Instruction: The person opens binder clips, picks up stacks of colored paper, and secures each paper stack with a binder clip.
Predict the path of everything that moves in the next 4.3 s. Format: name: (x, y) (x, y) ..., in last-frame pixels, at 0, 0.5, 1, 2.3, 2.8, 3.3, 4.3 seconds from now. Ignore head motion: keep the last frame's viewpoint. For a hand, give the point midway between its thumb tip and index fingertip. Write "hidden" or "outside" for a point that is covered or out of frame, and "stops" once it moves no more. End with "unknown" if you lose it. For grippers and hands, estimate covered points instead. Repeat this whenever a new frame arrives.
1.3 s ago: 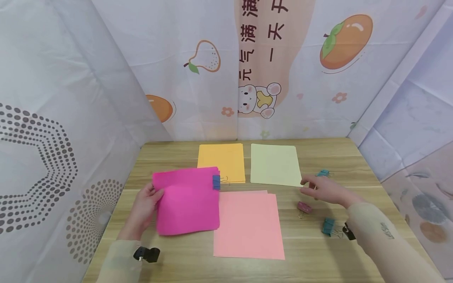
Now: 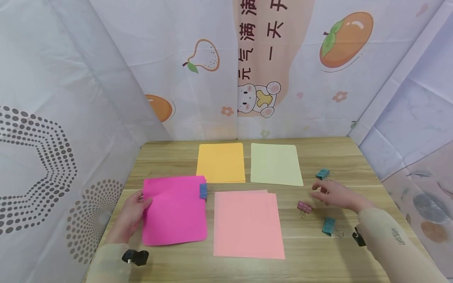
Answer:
magenta paper stack: (175, 211) (169, 213) (164, 214) stops
blue binder clip: (203, 190) (197, 193) (193, 194) stops
left hand: (146, 196) (139, 199) (136, 200) (145, 194) (164, 190) (186, 189) (214, 206)
right hand: (312, 195) (313, 197) (315, 198) (317, 198) (315, 197) (309, 196) (299, 199)

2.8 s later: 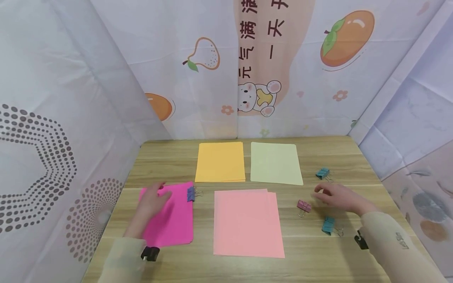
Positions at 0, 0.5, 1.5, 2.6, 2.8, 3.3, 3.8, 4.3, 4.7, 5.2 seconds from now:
left hand: (164, 189) (186, 188) (214, 205) (222, 212) (223, 213) (223, 212) (222, 213) (223, 218) stops
right hand: (315, 197) (309, 196) (299, 198) (297, 203) (298, 202) (300, 202) (303, 203) (305, 207) (306, 209) (307, 210)

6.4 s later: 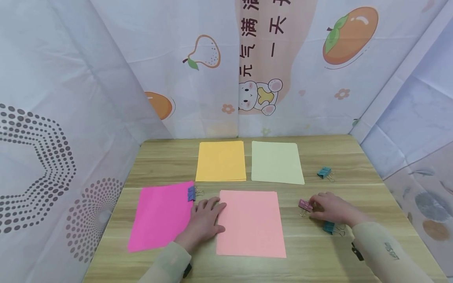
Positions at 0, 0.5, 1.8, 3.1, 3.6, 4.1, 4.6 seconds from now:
pink binder clip: (305, 205) (305, 205) (305, 197) stops
right hand: (311, 214) (311, 212) (316, 200) (309, 205) stops

